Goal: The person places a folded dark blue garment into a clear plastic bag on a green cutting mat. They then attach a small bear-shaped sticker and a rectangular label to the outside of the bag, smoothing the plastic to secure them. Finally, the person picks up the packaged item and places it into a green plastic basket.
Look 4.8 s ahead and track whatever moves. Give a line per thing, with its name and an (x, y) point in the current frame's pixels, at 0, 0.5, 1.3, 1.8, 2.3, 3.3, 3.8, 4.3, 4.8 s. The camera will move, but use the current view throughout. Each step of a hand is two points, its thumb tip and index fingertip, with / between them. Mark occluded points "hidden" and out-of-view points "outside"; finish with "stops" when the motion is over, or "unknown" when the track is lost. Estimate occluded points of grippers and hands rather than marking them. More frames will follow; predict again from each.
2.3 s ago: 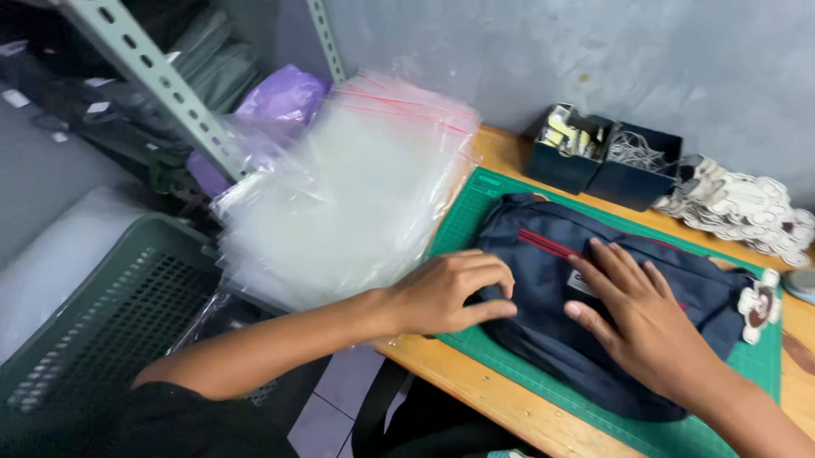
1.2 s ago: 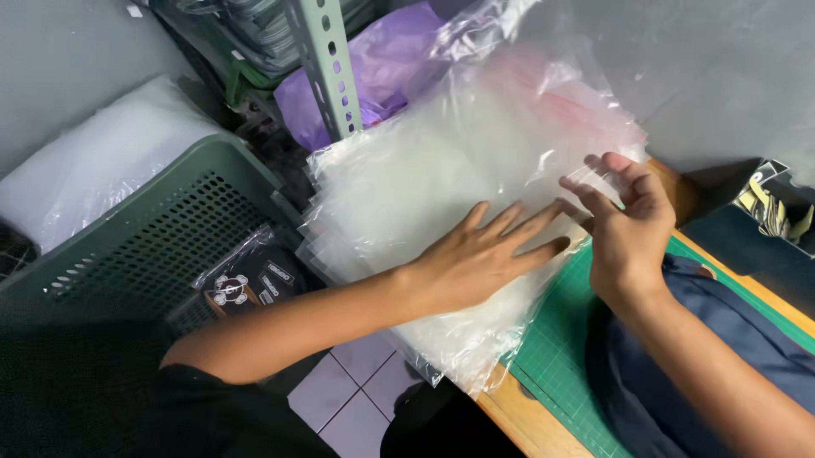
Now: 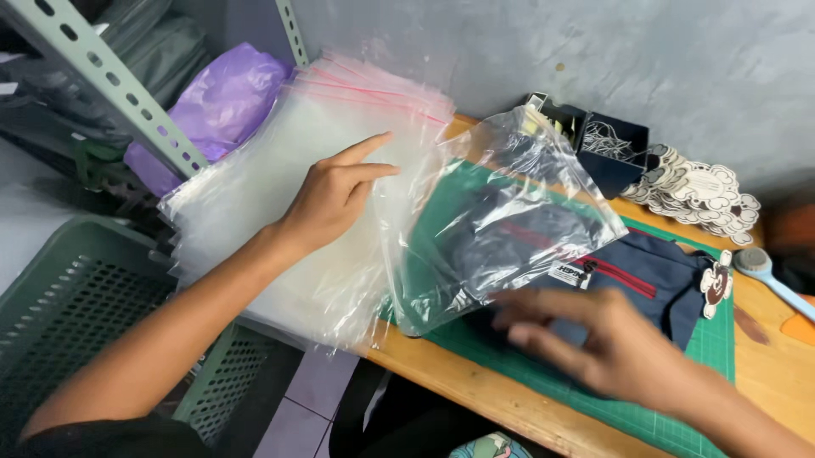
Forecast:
navy pouch with red zipper: (579, 280) (579, 280) (579, 280) (579, 280) (579, 280) (579, 280) (579, 280) (573, 302) (610, 319)
clear plastic zip bag: (503, 216) (488, 205) (457, 211) (473, 209) (478, 204) (488, 178) (482, 159) (459, 157) (458, 132)
skull and crossbones hang tag: (716, 282) (716, 282) (716, 282) (716, 282) (716, 282) (716, 282) (716, 282) (716, 282) (782, 293)
left hand: (362, 177)/(396, 171) (340, 128)/(359, 112) (466, 206)/(452, 216) (483, 228)/(466, 238) (480, 219)/(487, 198) (501, 176)/(525, 148) (465, 162)/(492, 112) (468, 196)/(485, 115) (476, 197)/(517, 139)
right hand: (515, 338)/(491, 303) (564, 189)/(555, 196) (472, 219)/(471, 223) (483, 230)/(481, 229) (494, 219)/(491, 227) (518, 202)/(514, 223) (530, 200)/(521, 214) (546, 230)/(556, 201) (589, 248)/(598, 253)

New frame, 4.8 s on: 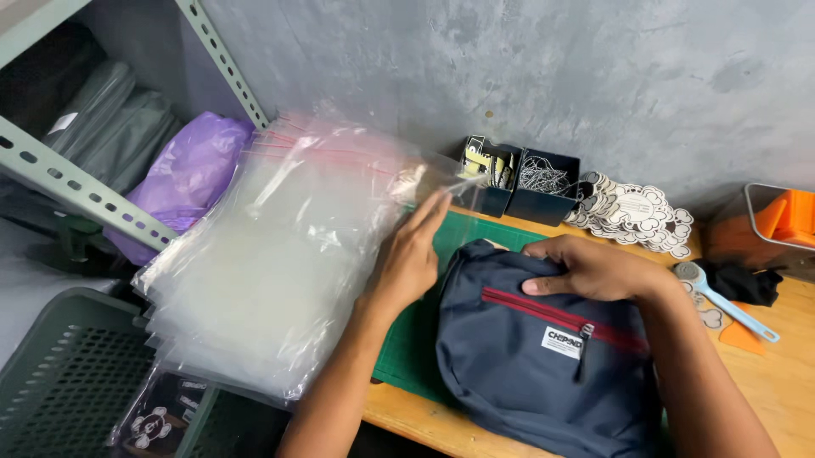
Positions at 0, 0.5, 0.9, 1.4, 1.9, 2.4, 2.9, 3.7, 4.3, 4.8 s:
navy pouch with red zipper: (550, 350) (539, 330) (533, 316) (523, 301) (516, 303) (521, 312) (514, 306) (475, 289) (470, 287) (468, 285)
clear plastic zip bag: (395, 191) (418, 189) (434, 187) (432, 209) (416, 228) (428, 232) (426, 231) (417, 232) (428, 241) (424, 242)
skull and crossbones hang tag: (703, 312) (676, 294) (666, 295) (646, 275) (617, 257) (668, 287) (652, 267) (594, 264) (620, 269) (620, 274)
left hand: (420, 247)/(448, 193) (438, 275)/(489, 265) (406, 289)/(409, 283) (413, 320)/(422, 303) (452, 366)/(447, 324) (462, 347)/(460, 335) (505, 383)/(468, 334) (529, 403)/(458, 324) (500, 383)/(469, 351) (501, 388)/(476, 343)
right hand: (523, 287)/(534, 289) (513, 256)/(502, 216) (517, 243)/(511, 227) (514, 225)/(517, 215) (496, 228)/(504, 223) (530, 258)/(518, 248) (541, 300)/(521, 240) (483, 244)/(508, 240) (544, 350)/(512, 244) (526, 323)/(506, 247)

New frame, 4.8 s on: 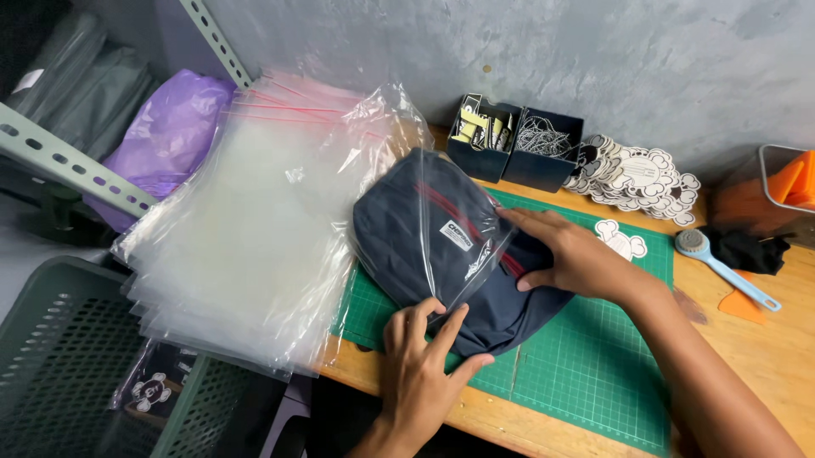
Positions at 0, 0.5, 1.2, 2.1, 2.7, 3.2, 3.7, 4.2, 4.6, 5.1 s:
navy pouch with red zipper: (458, 251) (458, 248) (459, 252) (443, 250) (432, 231) (433, 235) (436, 241) (427, 231) (424, 223) (419, 223)
skull and crossbones hang tag: (619, 240) (615, 234) (614, 241) (517, 279) (517, 263) (510, 272) (517, 267) (519, 262) (519, 255) (487, 251)
left hand: (490, 356)/(465, 310) (491, 351)/(481, 330) (499, 246)/(508, 218) (517, 220)/(517, 216) (514, 239)/(517, 209) (504, 233)/(510, 227) (508, 229)/(517, 220) (514, 230)/(535, 208) (525, 249)/(536, 229) (436, 313)/(423, 324)
right hand: (519, 291)/(500, 212) (519, 251)/(520, 201) (614, 241)/(631, 243) (532, 261)/(519, 243) (534, 267)/(522, 212) (538, 264)/(514, 236) (550, 251)/(528, 240) (536, 248)/(517, 225) (526, 254)/(528, 222) (518, 246)/(528, 235)

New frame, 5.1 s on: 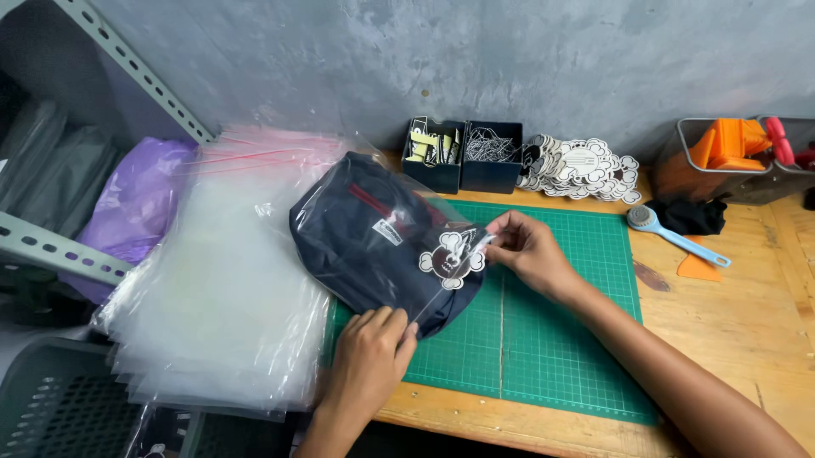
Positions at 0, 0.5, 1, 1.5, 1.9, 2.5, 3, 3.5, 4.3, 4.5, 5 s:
navy pouch with red zipper: (386, 244) (399, 252) (402, 253) (408, 255) (413, 257) (418, 266) (458, 275) stops
clear plastic zip bag: (379, 235) (401, 250) (416, 254) (421, 260) (419, 264) (416, 271) (428, 263) (432, 261) (459, 266) stops
skull and crossbones hang tag: (452, 260) (468, 255) (472, 247) (482, 243) (483, 241) (472, 238) (525, 251) stops
left hand: (412, 327)/(401, 339) (457, 337)/(443, 352) (492, 351)/(477, 355) (514, 366)/(499, 340) (517, 338)/(520, 323) (539, 325)/(522, 250) (535, 263)/(540, 214) (549, 243)/(548, 206) (582, 207)/(563, 209) (581, 202)/(564, 208) (576, 191)/(561, 193)
right hand: (481, 249)/(488, 238) (490, 242)/(495, 240) (493, 230)/(504, 216) (528, 229)/(517, 230) (519, 241)/(513, 213) (504, 242)/(505, 242) (518, 258)/(512, 246) (532, 242)/(531, 243) (567, 223)/(563, 240) (560, 242)/(556, 243) (556, 279)/(554, 243)

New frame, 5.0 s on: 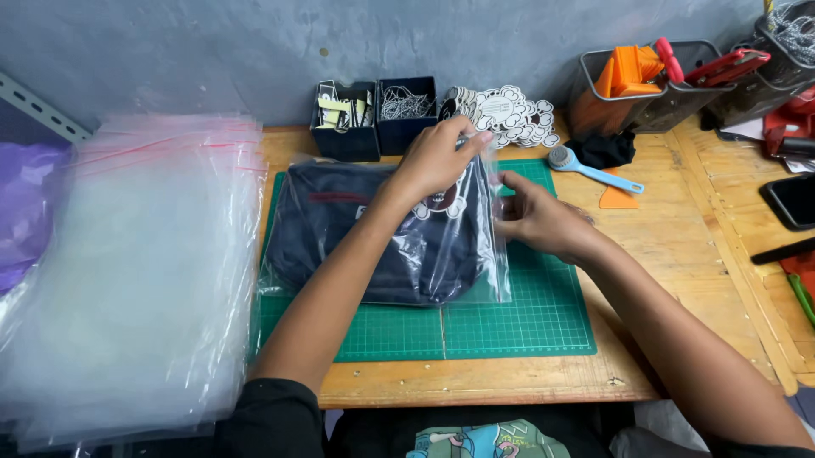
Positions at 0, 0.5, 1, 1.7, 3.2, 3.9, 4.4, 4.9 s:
clear plastic zip bag: (386, 232) (391, 241) (392, 240) (400, 242) stops
left hand: (490, 136)/(478, 142) (476, 141)/(472, 162) (489, 162)/(485, 158) (497, 152)/(500, 154) (330, 110)/(330, 111) (319, 113)/(322, 110) (312, 105)/(319, 109) (304, 116)/(324, 115)
right hand: (485, 229)/(478, 194) (499, 196)/(508, 161) (500, 181)/(485, 190) (496, 184)/(503, 188) (367, 99)/(360, 98) (362, 109)/(356, 114) (350, 109)/(342, 122) (363, 122)/(362, 104)

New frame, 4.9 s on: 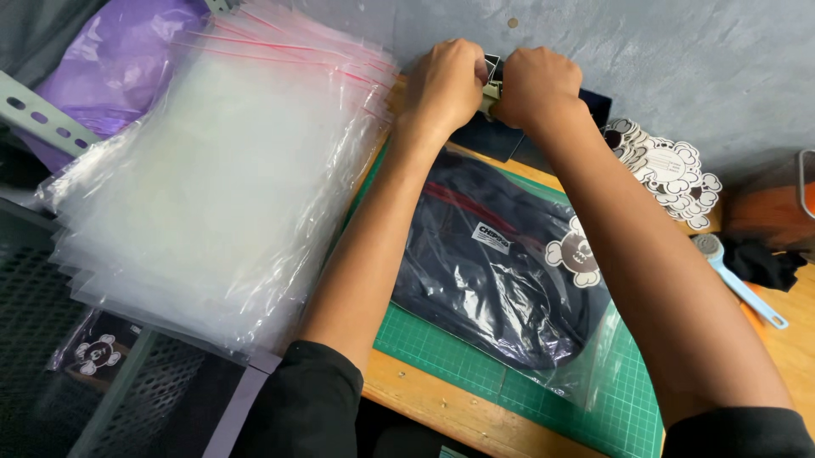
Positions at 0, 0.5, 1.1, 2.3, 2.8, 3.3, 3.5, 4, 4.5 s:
clear plastic zip bag: (502, 267) (502, 267) (502, 267) (502, 267) (502, 267) (502, 267) (502, 267) (502, 267) (490, 255)
black rectangular logo sticker: hidden hidden (497, 33) (482, 66) (497, 71) (545, 107) (591, 150) (660, 259) (669, 289)
black rectangular logo sticker: hidden hidden hidden hidden (526, 40) (575, 70) (604, 141) (667, 258) (673, 286)
left hand: (464, 79)/(485, 87) (456, 78)/(478, 69) (498, 49)/(488, 57) (475, 56)/(464, 79) (489, 53)/(463, 67) (558, 76)/(559, 87) (608, 129)/(588, 144) (684, 262)/(671, 258) (631, 319)/(612, 294)
right hand: (511, 108)/(519, 88) (505, 85)/(501, 76) (503, 16)/(507, 48) (513, 77)/(520, 88) (532, 56)/(533, 43) (564, 89)/(575, 101) (617, 130)/(627, 135) (693, 254)/(697, 237) (703, 290)/(708, 256)

